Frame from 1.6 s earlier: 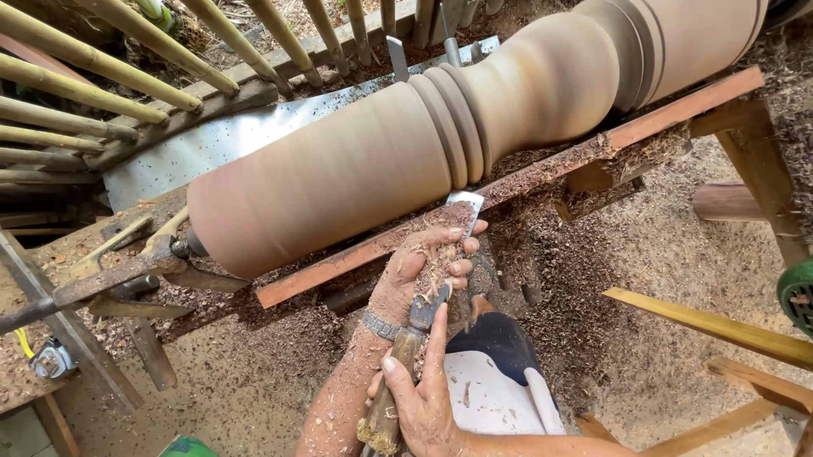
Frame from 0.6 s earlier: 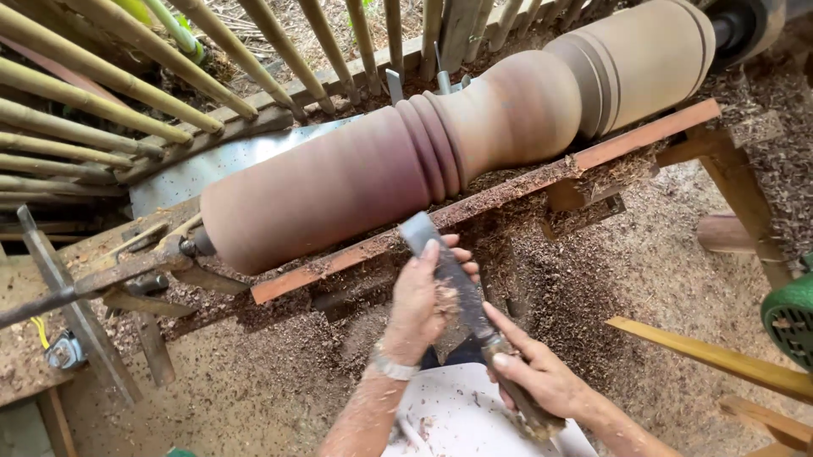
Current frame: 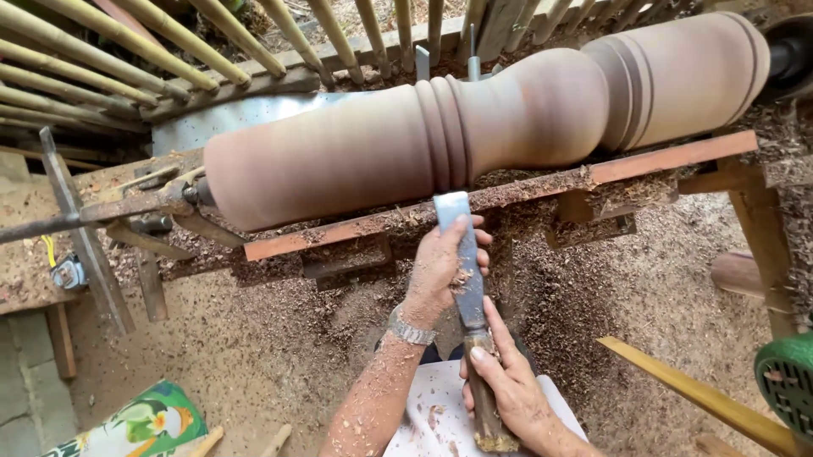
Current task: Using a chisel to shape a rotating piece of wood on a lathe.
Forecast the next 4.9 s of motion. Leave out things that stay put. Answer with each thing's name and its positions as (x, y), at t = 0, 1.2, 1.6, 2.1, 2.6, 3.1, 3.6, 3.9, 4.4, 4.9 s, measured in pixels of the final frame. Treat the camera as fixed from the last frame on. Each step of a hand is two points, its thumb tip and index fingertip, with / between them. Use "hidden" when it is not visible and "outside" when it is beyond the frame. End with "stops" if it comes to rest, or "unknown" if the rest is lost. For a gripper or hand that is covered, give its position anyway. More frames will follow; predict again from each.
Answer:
flat chisel with wooden handle: (473, 320) (470, 307) (461, 310) (459, 311) (475, 306) (475, 307) (479, 305) (486, 306) (497, 305) (512, 300)
right hand: (471, 353)/(482, 299) (470, 337)/(485, 294) (460, 347)/(477, 296) (458, 344)/(478, 299) (480, 340)/(489, 291) (485, 341)/(488, 294) (489, 339)/(492, 291) (497, 333)/(497, 285) (514, 333)/(502, 283) (534, 327)/(513, 280)

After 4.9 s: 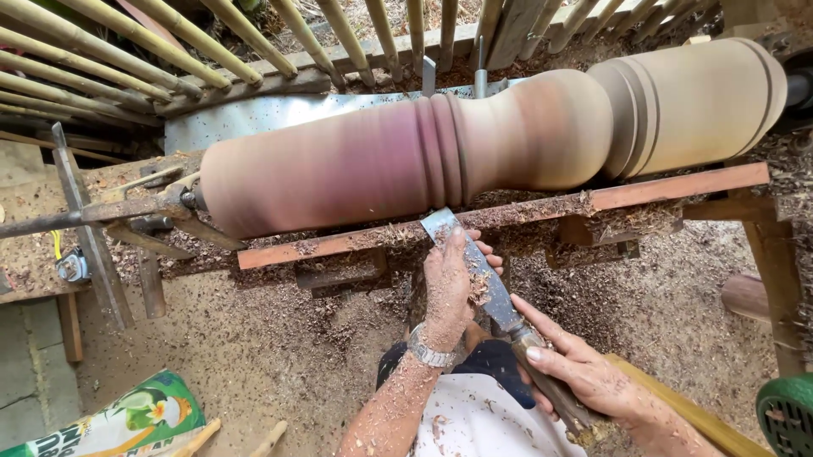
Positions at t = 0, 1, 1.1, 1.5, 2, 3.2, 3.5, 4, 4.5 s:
flat chisel with wooden handle: (511, 322) (533, 307) (537, 306) (542, 299) (544, 286) (517, 314) (471, 336) (448, 336) (448, 326)
left hand: (456, 231)/(478, 235) (460, 229)/(484, 235) (460, 226)/(485, 234) (460, 226)/(491, 234) (464, 221)/(483, 253) (434, 235)/(458, 239) (401, 233)/(432, 234) (442, 239)/(455, 237) (435, 230)/(449, 230)
right hand: (531, 352)/(512, 300) (559, 331)/(529, 286) (564, 329)/(529, 282) (569, 316)/(536, 273) (577, 305)/(538, 266) (553, 354)/(531, 303) (484, 389)/(480, 334) (453, 371)/(465, 314) (447, 362)/(463, 306)

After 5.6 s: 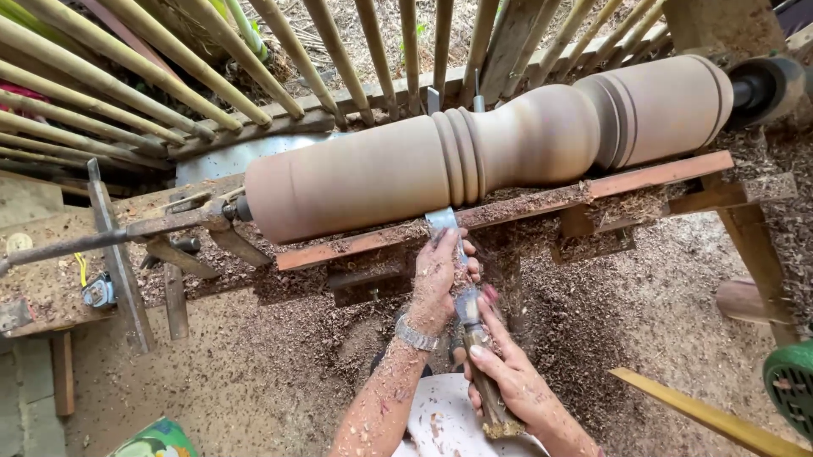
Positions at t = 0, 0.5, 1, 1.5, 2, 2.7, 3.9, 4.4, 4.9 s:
flat chisel with wooden handle: (469, 317) (464, 319) (461, 319) (456, 321) (457, 324) (461, 325) (462, 328) (457, 331) (452, 333)
left hand: (452, 232)/(464, 233) (445, 234)/(460, 235) (445, 234)/(457, 235) (444, 238)/(456, 239) (445, 238)/(458, 243) (446, 239)/(466, 249) (448, 241)/(462, 243) (443, 242)/(457, 247) (440, 244)/(451, 249)
right hand: (471, 344)/(481, 298) (467, 346)/(478, 300) (466, 353)/(473, 302) (460, 358)/(470, 308) (459, 355)/(472, 310) (466, 362)/(477, 311) (466, 360)/(478, 313) (459, 361)/(473, 314) (453, 365)/(466, 314)

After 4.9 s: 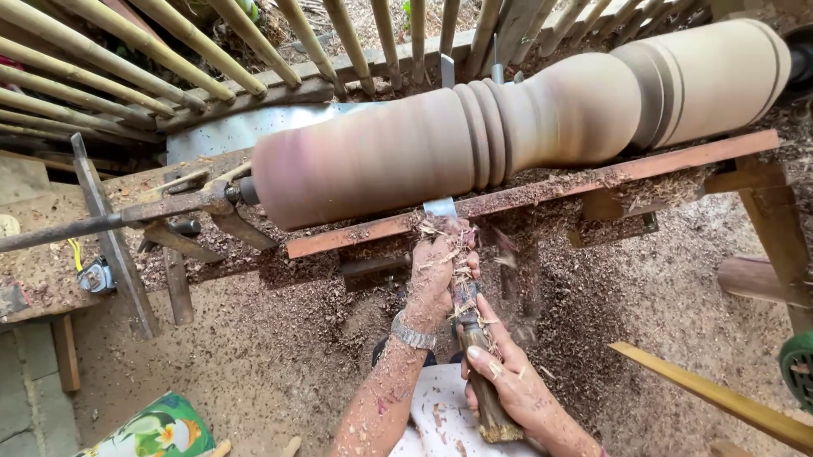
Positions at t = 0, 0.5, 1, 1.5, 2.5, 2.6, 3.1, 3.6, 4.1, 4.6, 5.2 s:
flat chisel with wooden handle: (466, 314) (463, 313) (459, 312) (458, 313) (451, 319) (451, 318) (450, 317) (446, 314) (442, 315) (439, 319) (430, 318)
left hand: (453, 221)/(465, 226) (453, 226)/(462, 229) (448, 218)/(462, 233) (446, 218)/(461, 228) (441, 232)/(452, 226) (444, 229)/(455, 228) (441, 227)/(452, 227) (433, 224)/(447, 225) (430, 226)/(445, 225) (432, 232)/(444, 230) (419, 229)/(434, 230)
right hand: (470, 347)/(480, 293) (467, 353)/(477, 297) (464, 353)/(474, 299) (462, 351)/(473, 296) (454, 360)/(465, 303) (453, 353)/(465, 301) (452, 354)/(465, 301) (444, 350)/(459, 300) (440, 347)/(457, 297) (438, 354)/(455, 297) (431, 348)/(446, 301)

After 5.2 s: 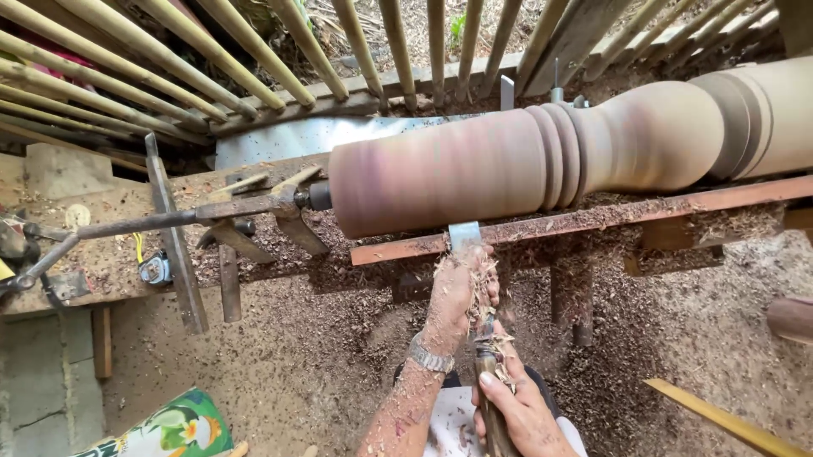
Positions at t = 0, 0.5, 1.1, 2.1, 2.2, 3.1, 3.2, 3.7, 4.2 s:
flat chisel with wooden handle: (483, 340) (485, 343) (482, 346) (478, 350) (477, 349) (470, 347) stops
left hand: (477, 250)/(491, 252) (483, 254)/(494, 254) (479, 255)/(490, 257) (472, 258)/(484, 260) (471, 258)/(483, 260) (462, 257)/(476, 260) stops
right hand: (485, 371)/(498, 325) (486, 382)/(499, 329) (480, 380)/(495, 331) (478, 386)/(490, 333) (478, 387)/(489, 335) (470, 385)/(483, 332) stops

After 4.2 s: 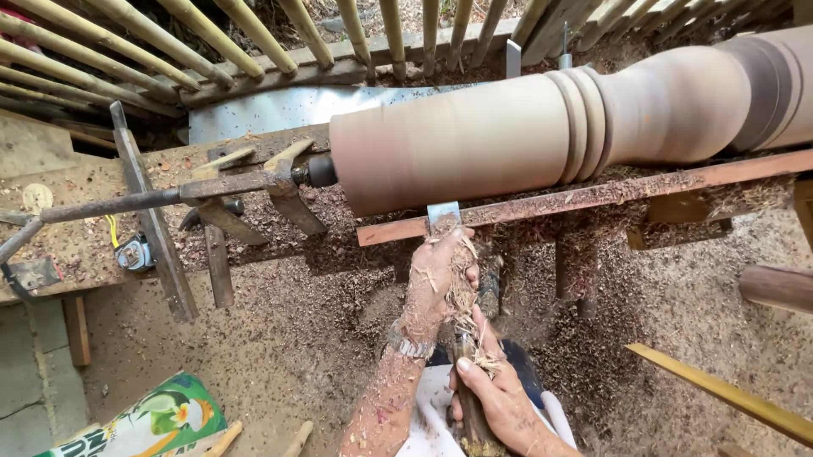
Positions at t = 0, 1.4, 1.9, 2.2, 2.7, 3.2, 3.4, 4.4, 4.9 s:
flat chisel with wooden handle: (462, 325) (452, 331) (451, 332) (449, 331) (447, 330) (444, 327) (444, 325) (447, 329) (471, 330)
left hand: (459, 232)/(471, 235) (446, 238)/(456, 243) (443, 236)/(451, 247) (440, 244)/(449, 250) (438, 242)/(451, 243) (440, 237)/(450, 246) (437, 233)/(454, 235) (425, 245)/(453, 239) (462, 238)/(474, 241)
right hand: (464, 366)/(476, 310) (456, 369)/(469, 313) (452, 368)/(467, 312) (450, 366)/(464, 309) (445, 367)/(462, 313) (442, 361)/(459, 310) (443, 357)/(460, 307) (460, 379)/(471, 327) (468, 366)/(482, 315)

